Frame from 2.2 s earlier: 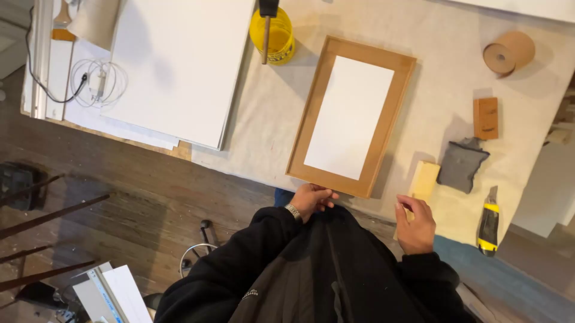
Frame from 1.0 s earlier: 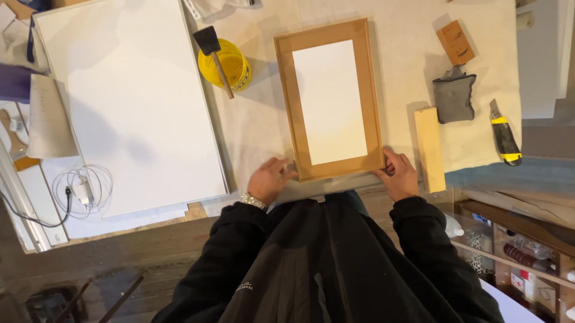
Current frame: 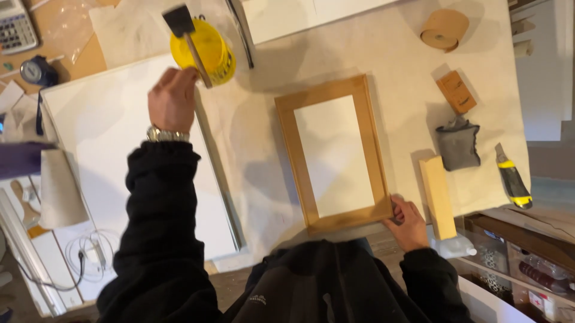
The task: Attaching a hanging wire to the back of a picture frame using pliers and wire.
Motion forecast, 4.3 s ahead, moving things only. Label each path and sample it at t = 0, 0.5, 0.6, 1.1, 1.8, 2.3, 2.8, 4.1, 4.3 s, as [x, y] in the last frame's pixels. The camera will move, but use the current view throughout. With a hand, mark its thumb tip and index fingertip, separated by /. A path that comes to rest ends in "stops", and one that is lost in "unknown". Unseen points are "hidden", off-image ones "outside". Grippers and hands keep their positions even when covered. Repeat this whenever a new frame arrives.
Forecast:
yellow cup with foam brush: [203, 51] outside outside outside outside hidden hidden hidden hidden
left hand: [195, 75]/[195, 71] outside outside outside [337, 40]/[335, 37] [397, 299]/[405, 291] outside outside outside
right hand: [383, 221]/[392, 196] [383, 224]/[393, 201] [383, 229]/[391, 204] [379, 231]/[385, 206] [378, 221]/[384, 198] [385, 290]/[400, 277] outside outside outside

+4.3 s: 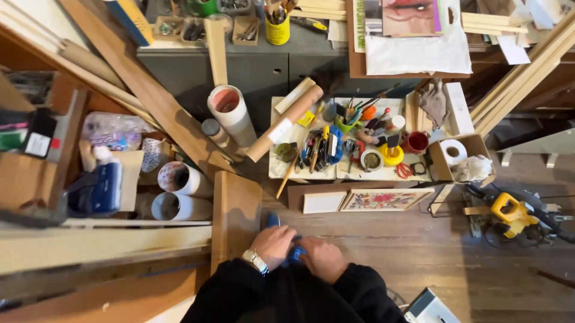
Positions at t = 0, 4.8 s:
right hand: [301, 260]/[297, 248] [267, 102]/[268, 96]

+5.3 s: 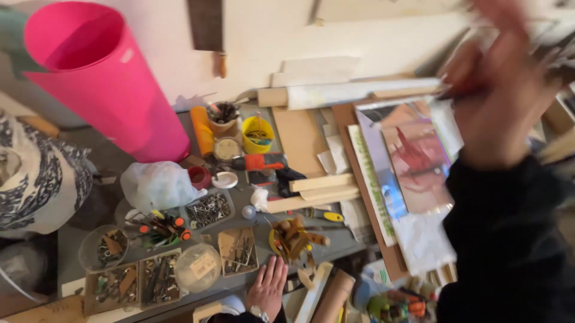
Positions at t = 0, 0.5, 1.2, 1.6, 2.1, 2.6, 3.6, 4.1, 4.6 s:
left hand: [282, 294]/[284, 274] outside outside outside unknown
right hand: [308, 248]/[292, 217] outside outside outside unknown

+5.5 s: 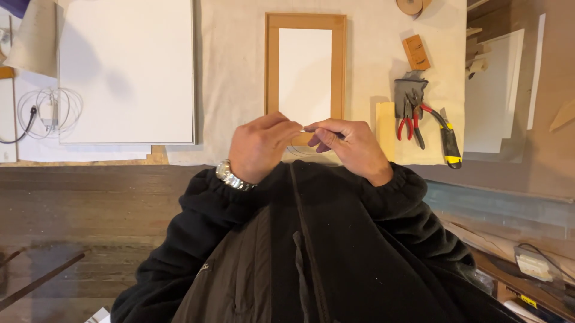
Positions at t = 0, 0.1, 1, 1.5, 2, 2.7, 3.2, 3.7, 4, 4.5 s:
thin metal hanging wire: [304, 142] [303, 142] [298, 120] [287, 148] [295, 118] [297, 94] [292, 92] [292, 91] [298, 96] [312, 74]
left hand: [297, 129]/[297, 128] [300, 130]/[300, 129] [275, 123]/[274, 117] [277, 122]/[276, 119] [284, 132]/[280, 117] [267, 124]/[275, 123] [252, 112]/[268, 110] [246, 98]/[260, 102] [264, 112]/[273, 119] [284, 135]/[299, 122]
right hand: [317, 130]/[307, 127] [316, 131]/[307, 128] [327, 124]/[316, 119] [320, 127]/[310, 121] [308, 124]/[307, 123] [321, 119]/[315, 125] [323, 113]/[318, 115] [330, 105]/[325, 108] [333, 106]/[328, 108] [343, 98]/[337, 101]

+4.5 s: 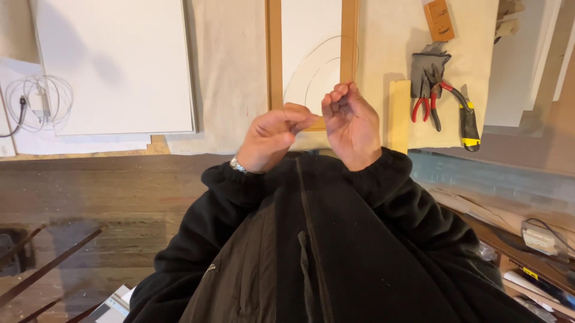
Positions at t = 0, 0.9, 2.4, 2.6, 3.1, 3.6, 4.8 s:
thin metal hanging wire: [319, 61] [317, 26] [364, 152] [366, 146] [316, 149] [310, 113] [313, 113]
left hand: [289, 134]/[304, 120] [238, 98]/[256, 91] [334, 120]/[352, 109] [357, 140]/[362, 141] [284, 146]/[285, 151] [255, 115]/[258, 120] [254, 104]/[257, 111]
right hand: [354, 86]/[347, 89] [375, 80]/[366, 89] [397, 145]/[396, 149] [376, 147]/[381, 140] [345, 149]/[347, 149] [361, 117]/[360, 118] [371, 108]/[367, 110]

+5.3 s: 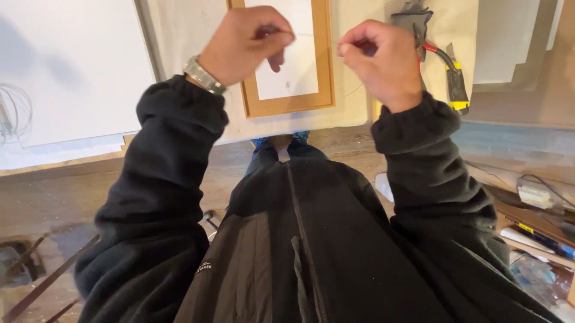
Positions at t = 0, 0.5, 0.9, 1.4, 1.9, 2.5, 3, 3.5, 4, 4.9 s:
thin metal hanging wire: [316, 38] [318, 55] [309, 45] [303, 57] [300, 59] [270, 54] [246, 61] [259, 58] [301, 59] hidden
small red-handled needle-nose pliers: [419, 49] [419, 49] [407, 55] [433, 56] [305, 93] [252, 85] [228, 91] [271, 85] [320, 43] outside
left hand: [289, 35]/[289, 40] [300, 54]/[292, 62] [274, 63]/[270, 62] [280, 71]/[271, 73] [284, 86]/[272, 85] [261, 86]/[248, 87] [237, 96]/[227, 96] [242, 81]/[229, 80] [295, 66]/[296, 64] [202, 64]/[200, 72]
right hand: [346, 48]/[344, 44] [415, 30]/[420, 26] [391, 72]/[409, 75] [427, 66]/[430, 44] [311, 97]/[290, 80] [266, 98]/[254, 72] [246, 102]/[243, 83] [281, 96]/[280, 82] [303, 48]/[296, 37] outside

